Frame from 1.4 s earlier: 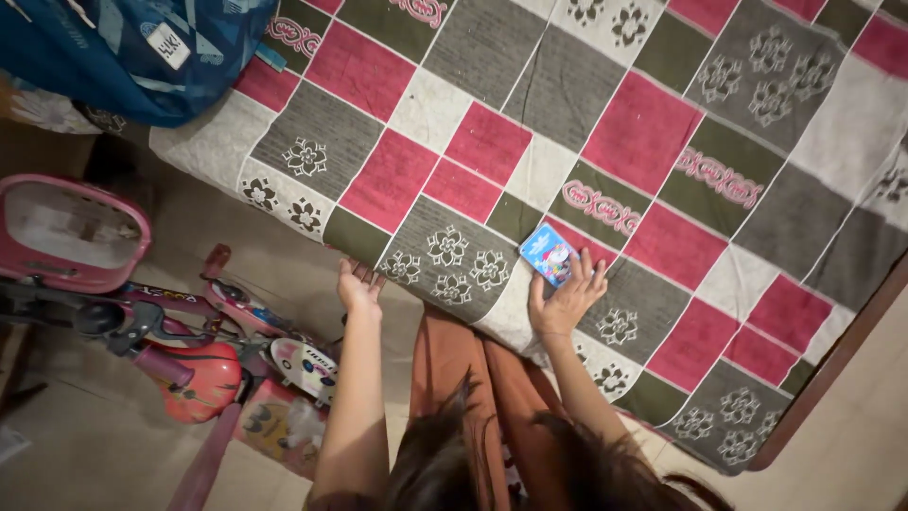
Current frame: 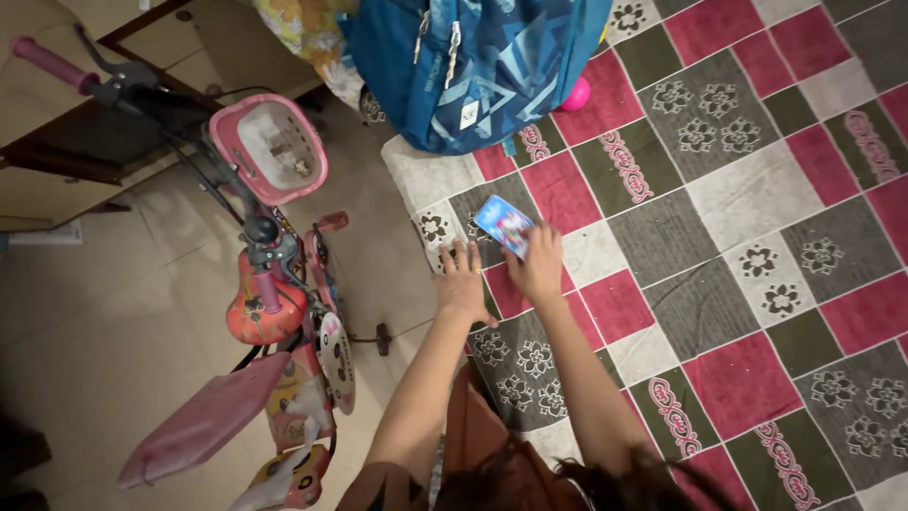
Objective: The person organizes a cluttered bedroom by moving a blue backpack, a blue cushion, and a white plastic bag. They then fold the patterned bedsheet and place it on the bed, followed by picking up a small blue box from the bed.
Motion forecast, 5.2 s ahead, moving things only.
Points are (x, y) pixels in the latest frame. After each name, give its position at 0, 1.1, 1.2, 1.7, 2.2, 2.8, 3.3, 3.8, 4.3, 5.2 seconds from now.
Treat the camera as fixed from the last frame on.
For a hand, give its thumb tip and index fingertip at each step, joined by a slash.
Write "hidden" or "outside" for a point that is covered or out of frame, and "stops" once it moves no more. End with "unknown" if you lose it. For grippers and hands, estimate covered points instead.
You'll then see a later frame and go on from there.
small blue box with cartoon print: (508, 227) (497, 189) (505, 216) (542, 429) outside outside outside outside outside outside
left hand: (494, 328)/(469, 241) (481, 333)/(466, 259) (480, 335)/(463, 255) (474, 357)/(469, 357) outside outside outside outside outside outside
right hand: (505, 250)/(524, 228) (507, 220)/(530, 178) (507, 244)/(543, 198) (516, 463)/(543, 453) outside outside outside outside outside outside

